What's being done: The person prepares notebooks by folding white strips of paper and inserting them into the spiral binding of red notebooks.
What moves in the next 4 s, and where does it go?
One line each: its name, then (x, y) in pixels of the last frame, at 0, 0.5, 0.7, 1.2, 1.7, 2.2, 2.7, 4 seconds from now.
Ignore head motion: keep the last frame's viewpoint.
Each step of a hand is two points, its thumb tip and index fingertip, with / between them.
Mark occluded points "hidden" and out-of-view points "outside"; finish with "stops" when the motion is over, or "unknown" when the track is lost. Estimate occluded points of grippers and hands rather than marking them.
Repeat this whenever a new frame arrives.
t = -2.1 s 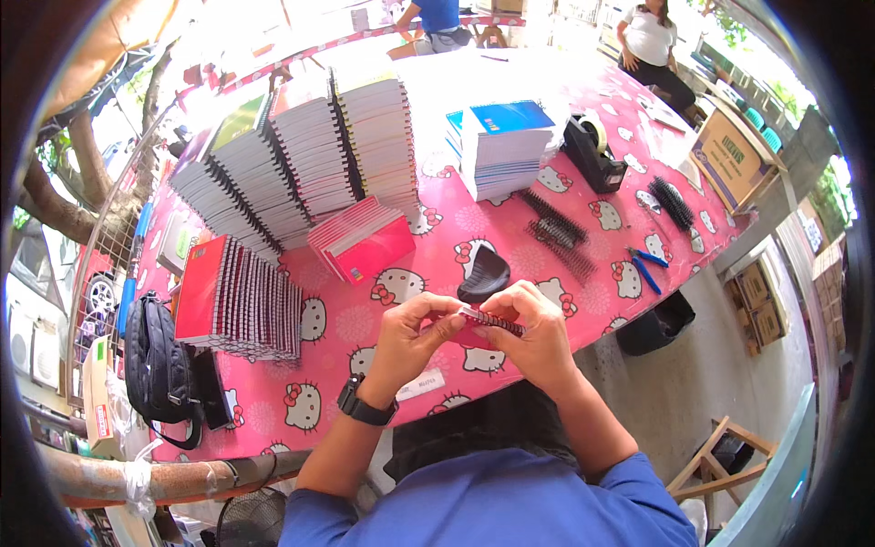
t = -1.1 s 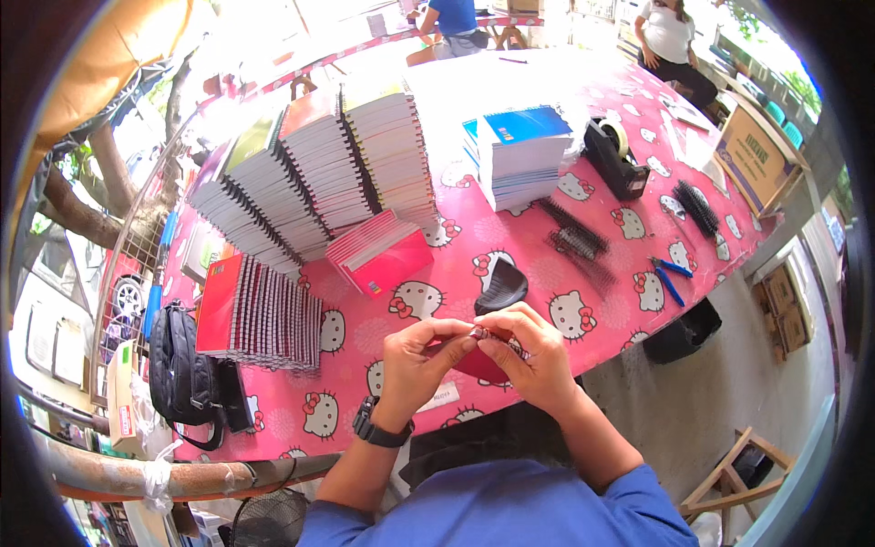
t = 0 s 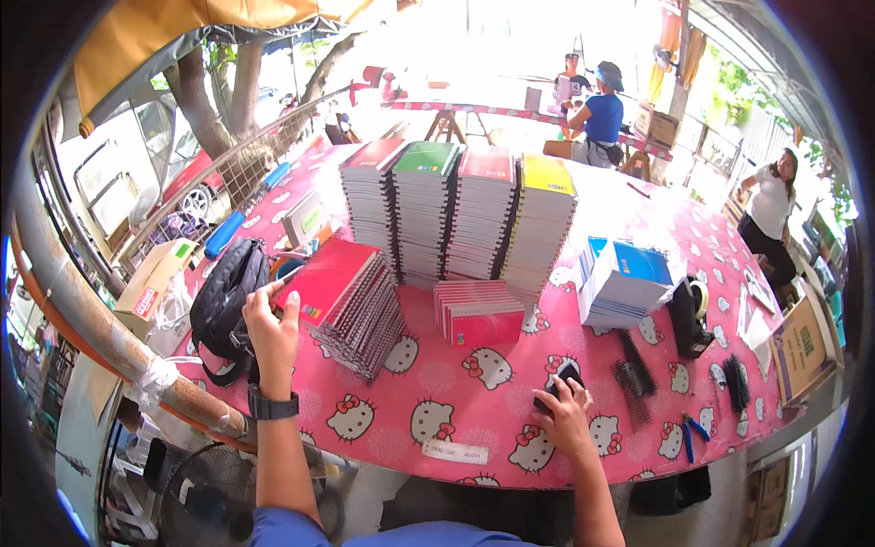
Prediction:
red notebook: hidden hidden (464, 294) (525, 401) (509, 403) (536, 372) (521, 393) (526, 397)
black curved rubber pad: (559, 387) (566, 367) (579, 362) stops
black spiral coil: hidden hidden hidden hidden hidden hidden (640, 373) (573, 424)
left hand: (294, 294)/(279, 288) (490, 328)/(495, 315) (477, 317)/(482, 307) (511, 391)/(518, 387) (507, 406)/(502, 384) (524, 371)/(544, 363) (520, 388)/(537, 387) (535, 406)/(548, 402)
right hand: (534, 419)/(536, 392) (559, 385)/(565, 373) (554, 387)/(558, 374) (539, 402)/(547, 390) (541, 400)/(541, 402) (617, 376)/(623, 369) (627, 378)/(629, 377) (563, 420)/(571, 412)

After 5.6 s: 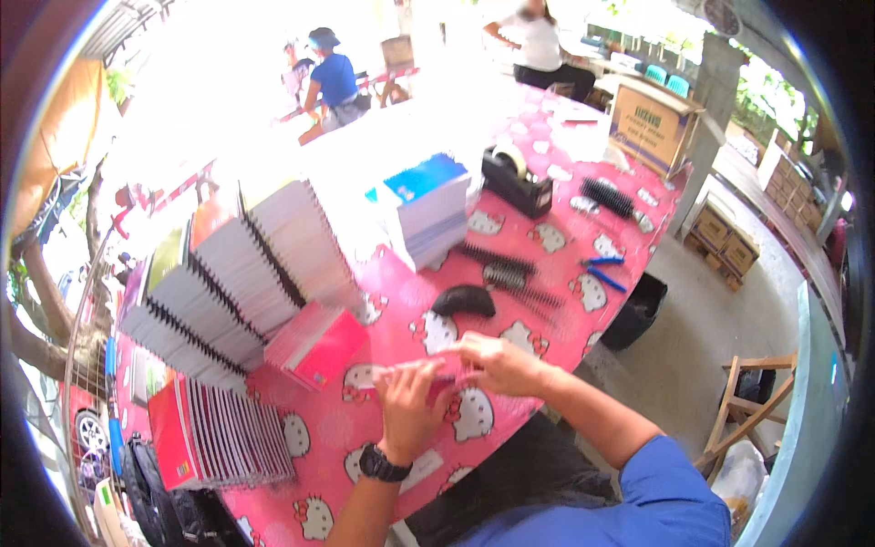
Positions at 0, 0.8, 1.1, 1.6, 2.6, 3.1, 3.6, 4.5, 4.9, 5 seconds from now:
red notebook: (424, 377) (427, 391) (422, 393) (423, 394) (407, 386) (417, 383) (416, 389) (412, 389) (425, 393) (423, 393)
black curved rubber pad: (463, 301) (468, 309) (490, 339) (488, 328) (452, 379) (461, 396) (446, 395) (444, 375) (443, 364) (433, 376)
black spiral coil: (472, 372) hidden hidden hidden (474, 396) (450, 387) (443, 385) (467, 396) (453, 388) (458, 396)
left hand: (446, 380)/(436, 367) (453, 396)/(450, 388) (454, 397)/(449, 386) (458, 403)/(452, 392) (441, 398)/(427, 385) (439, 395)/(430, 383) (433, 396)/(423, 388) (436, 397)/(418, 356) (424, 393)/(396, 370) (426, 394)/(401, 376)
right hand: (460, 379)/(440, 347) (483, 346)/(455, 310) (491, 314)/(495, 314) (475, 354)/(490, 317) (475, 374)/(455, 369) (484, 418)/(459, 385) (477, 411)/(449, 386) (461, 375)/(451, 367) (452, 373)/(443, 363) (451, 374)/(442, 365)

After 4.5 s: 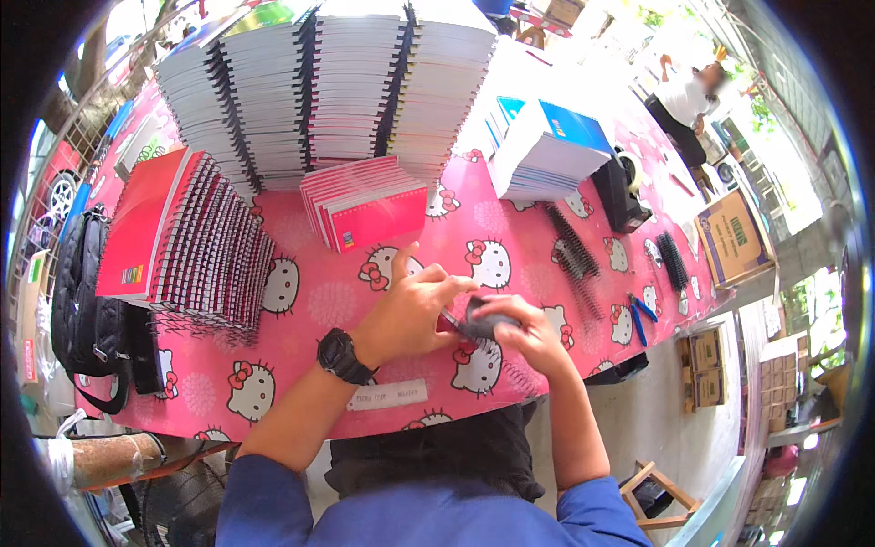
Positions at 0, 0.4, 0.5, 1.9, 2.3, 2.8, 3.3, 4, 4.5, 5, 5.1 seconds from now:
red notebook: (440, 312) (446, 322) (443, 321) (464, 307) (472, 325) (484, 372) (455, 415) (163, 223) (139, 186) stops
black curved rubber pad: (487, 319) (497, 307) (478, 313) (492, 267) (492, 267) (492, 267) (492, 267) (479, 266) (473, 255) stops
black spiral coil: (492, 351) (476, 334) (476, 344) (466, 289) (465, 293) (468, 327) (435, 336) hidden hidden hidden hidden
left hand: (456, 334)/(471, 284) (444, 321)/(430, 282) (446, 323)/(431, 291) (454, 297)/(449, 281) (450, 296)/(448, 285) (453, 329)/(451, 316) (440, 334)/(429, 319) (220, 167)/(222, 155) (236, 152)/(209, 78) (379, 204)/(378, 186) (381, 209)/(380, 191)
right hand: (501, 328)/(487, 312) (497, 321)/(485, 304) (494, 321)/(482, 305) (469, 312)/(478, 288) (460, 331)/(477, 278) (463, 345)/(477, 320) (444, 343)/(450, 321) (471, 295)/(478, 260) (534, 164)/(532, 153) (492, 250)/(504, 225) (520, 263)/(529, 245)

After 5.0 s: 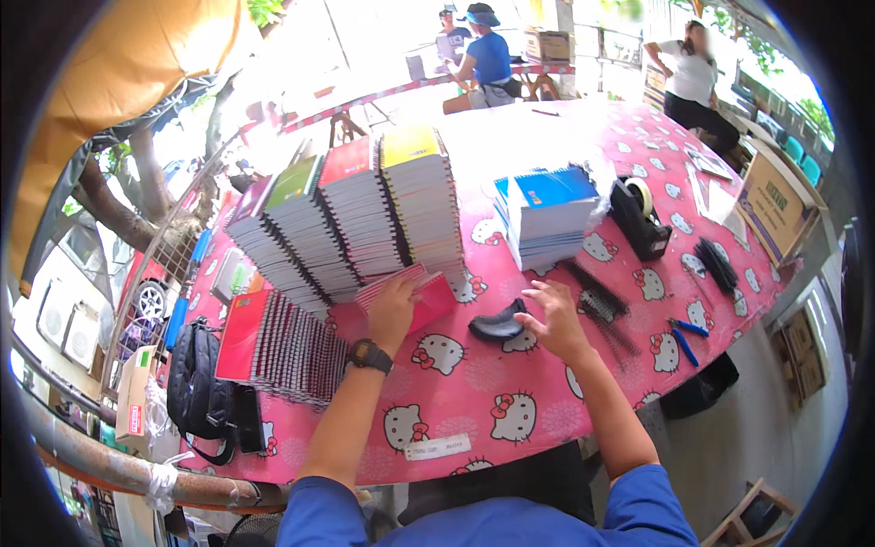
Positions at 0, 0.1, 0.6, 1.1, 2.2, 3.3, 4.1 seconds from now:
red notebook: (392, 289) (388, 301) (466, 364) (479, 355) (474, 358) (481, 357) (467, 364)
black curved rubber pad: (498, 323) (498, 323) (498, 323) (498, 323) (498, 323) (498, 323) (537, 355)
black spiral coil: hidden hidden hidden (610, 316) (532, 353) (528, 367) (519, 386)
left hand: (420, 299)/(416, 285) (418, 303)/(415, 290) (467, 365)/(472, 356) (483, 359)/(499, 341) (490, 362)/(496, 350) (500, 375)/(502, 358) (489, 377)/(485, 364)
right hand: (519, 316)/(527, 291) (546, 321)/(551, 303) (594, 321)/(607, 305) (604, 321)/(613, 317) (529, 358)/(525, 345) (518, 363)/(512, 339) (545, 356)/(527, 348)

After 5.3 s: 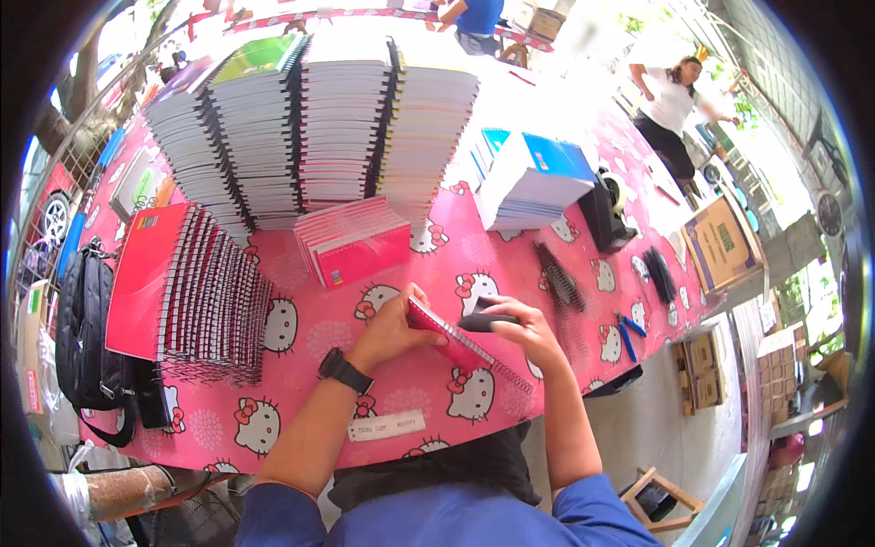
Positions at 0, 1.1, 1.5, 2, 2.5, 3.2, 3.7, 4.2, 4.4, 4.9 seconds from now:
red notebook: (446, 338) (451, 333) (439, 347) (421, 384) (107, 258) (133, 272) stops
red notebook: hidden hidden hidden hidden (367, 264) (365, 341) (390, 366) (399, 360) stops
black spiral coil: (473, 347) (456, 313) (446, 345) (406, 367) (151, 258) hidden hidden hidden hidden hidden
black spiral coil: hidden hidden hidden hidden hidden hidden hidden (570, 292) (487, 352) (475, 363)
left hand: (442, 341)/(424, 309) (449, 335)/(439, 309) (433, 353)/(424, 338) (420, 372)/(403, 358) (94, 317)/(67, 298) (353, 348)/(344, 326) (402, 372)/(419, 354) (424, 366)/(435, 352) stops
right hand: (493, 332)/(481, 318) (451, 327)/(463, 290) (434, 359)/(451, 337) (427, 377)/(428, 362) (420, 272)/(421, 237) (397, 350)/(402, 338) (494, 310)/(497, 308) (571, 290)/(569, 286) (478, 356)/(475, 345) (470, 369)/(466, 355)

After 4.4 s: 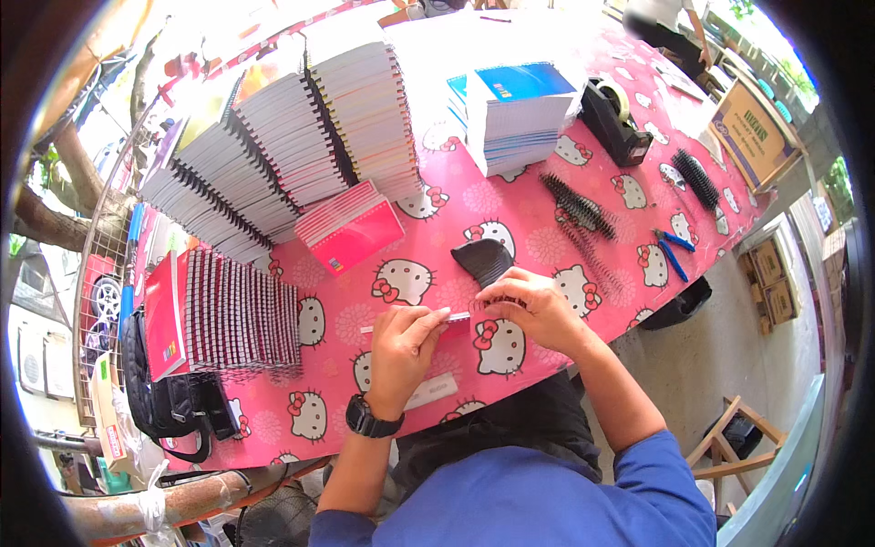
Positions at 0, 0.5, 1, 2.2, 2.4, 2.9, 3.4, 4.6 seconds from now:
red notebook: (417, 327) (419, 328) (421, 343) (428, 346) (421, 331) (442, 336) (444, 332) (401, 353)
black curved rubber pad: (484, 261) (484, 261) (484, 272) (469, 307) (461, 308) (450, 303) (448, 274) (422, 293)
black spiral coil: (503, 301) (492, 315) (499, 346) (486, 349) (457, 342) (454, 332) (440, 328) (391, 352)
left hand: (442, 328)/(445, 312) (444, 329)/(446, 317) (471, 345)/(464, 328) (431, 341)/(413, 307) (423, 337)/(395, 308) (433, 342)/(405, 326) (435, 339)/(410, 322) (399, 362)/(384, 348)
right hand: (495, 307)/(488, 295) (488, 321)/(480, 308) (480, 292)/(467, 261) (466, 334)/(460, 313) (462, 328)/(458, 312) (454, 316)/(451, 292) (447, 300)/(452, 260) (389, 372)/(392, 345)

